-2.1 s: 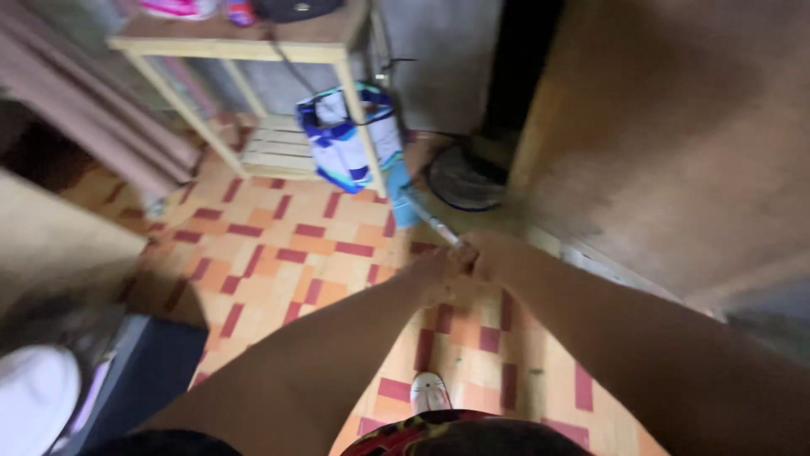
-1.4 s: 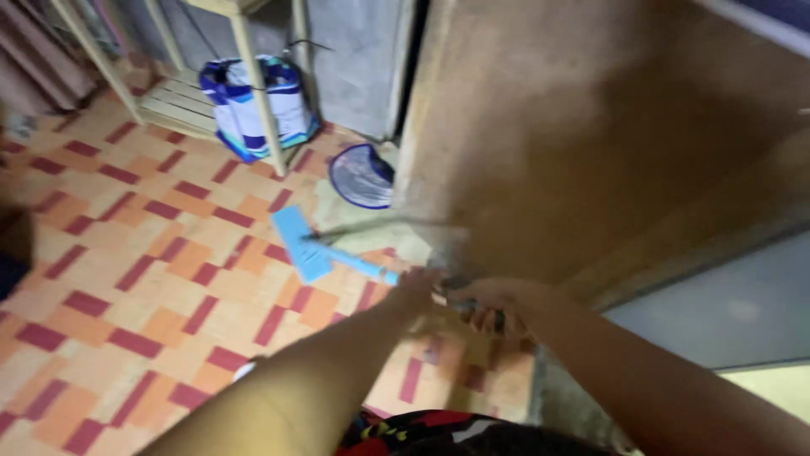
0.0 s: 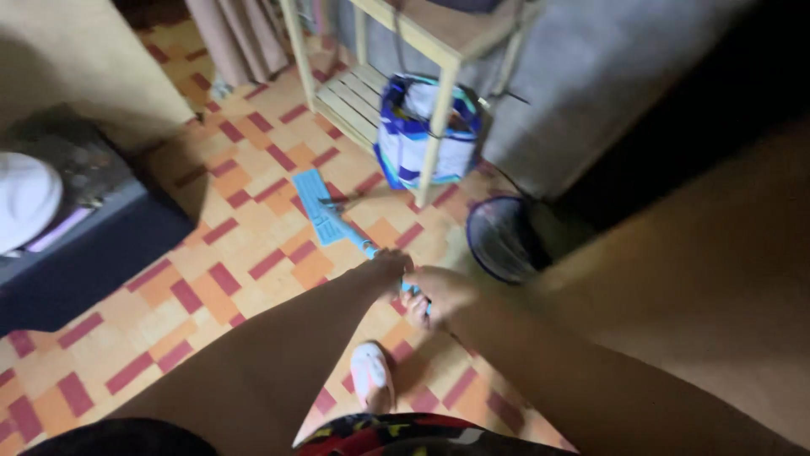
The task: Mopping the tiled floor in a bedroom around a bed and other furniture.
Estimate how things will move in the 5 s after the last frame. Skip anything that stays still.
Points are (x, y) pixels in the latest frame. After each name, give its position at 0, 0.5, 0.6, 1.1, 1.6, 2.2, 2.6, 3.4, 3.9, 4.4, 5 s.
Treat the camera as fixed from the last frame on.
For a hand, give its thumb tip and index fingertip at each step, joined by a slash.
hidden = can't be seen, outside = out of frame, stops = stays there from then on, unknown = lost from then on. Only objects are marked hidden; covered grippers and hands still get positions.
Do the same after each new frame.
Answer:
blue flat mop: (342, 227) (322, 137) (327, 124) (372, 115) (425, 202) (408, 203) (379, 146) (374, 120) (375, 261) (450, 338) (570, 401)
left hand: (397, 294)/(404, 281) (388, 189)/(376, 155) (389, 176)/(375, 144) (441, 177)/(415, 143) (496, 256)/(493, 235) (452, 253)/(460, 241) (422, 177)/(427, 178) (426, 168)/(431, 149) (447, 294)/(446, 269) (548, 359)/(530, 341) (661, 402)/(634, 379)
right hand: (400, 285)/(410, 292) (367, 170)/(375, 168) (365, 150)/(372, 148) (415, 148)/(422, 146) (483, 237)/(491, 245) (454, 234)/(462, 240) (421, 167)/(427, 172) (433, 136)/(437, 152) (458, 281)/(473, 292) (560, 360)/(579, 370) (711, 413)/(707, 414)

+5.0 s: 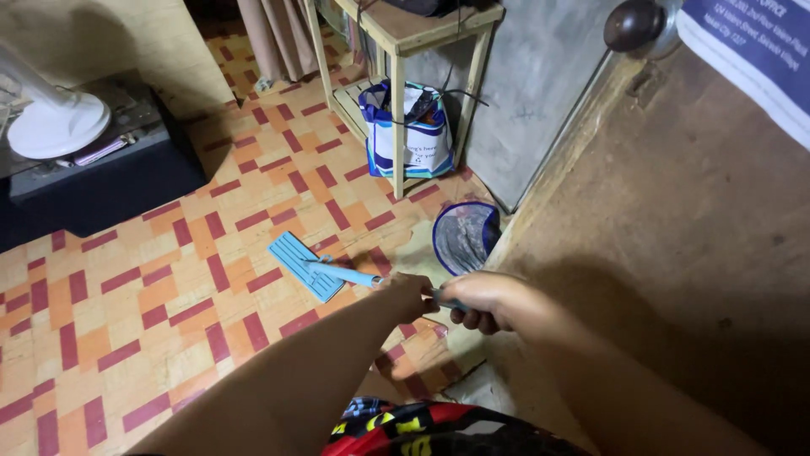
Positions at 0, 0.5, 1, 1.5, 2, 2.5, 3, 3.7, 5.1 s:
blue flat mop: (334, 271) (332, 266) (335, 264) (313, 250) (272, 195) (201, 110) (161, 72) (276, 135) (259, 118)
left hand: (438, 311)/(429, 294) (421, 295)/(414, 281) (425, 309)/(416, 295) (393, 294)/(387, 273) (334, 241)/(336, 229) (256, 148)/(261, 142) (204, 105)/(190, 76) (358, 174)/(355, 163) (320, 167)/(326, 159)
right hand: (441, 299)/(442, 302) (425, 278)/(427, 287) (431, 289)/(430, 287) (391, 273)/(393, 284) (334, 219)/(330, 221) (248, 118)/(243, 116) (212, 89)/(203, 91) (349, 149)/(352, 155) (308, 145)/(306, 145)

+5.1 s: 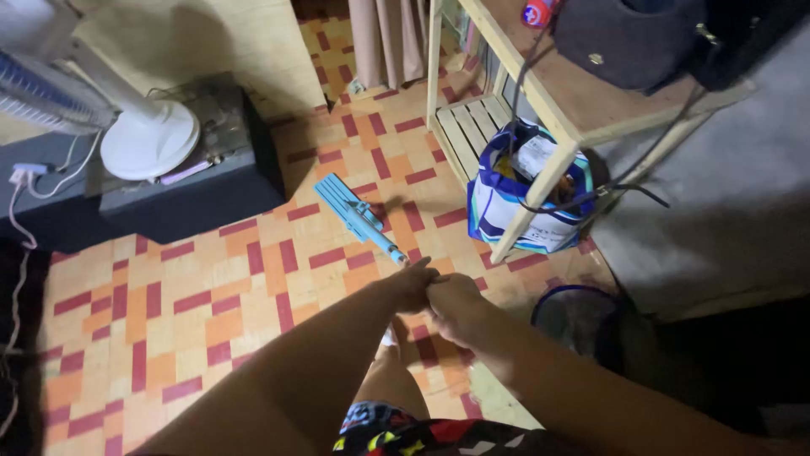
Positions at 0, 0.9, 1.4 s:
blue flat mop: (370, 229) (299, 131) (359, 197)
left hand: (435, 304)/(443, 287) (276, 228)/(272, 219) (411, 264)/(416, 218)
right hand: (430, 288)/(426, 287) (346, 168)/(344, 173) (443, 240)/(444, 248)

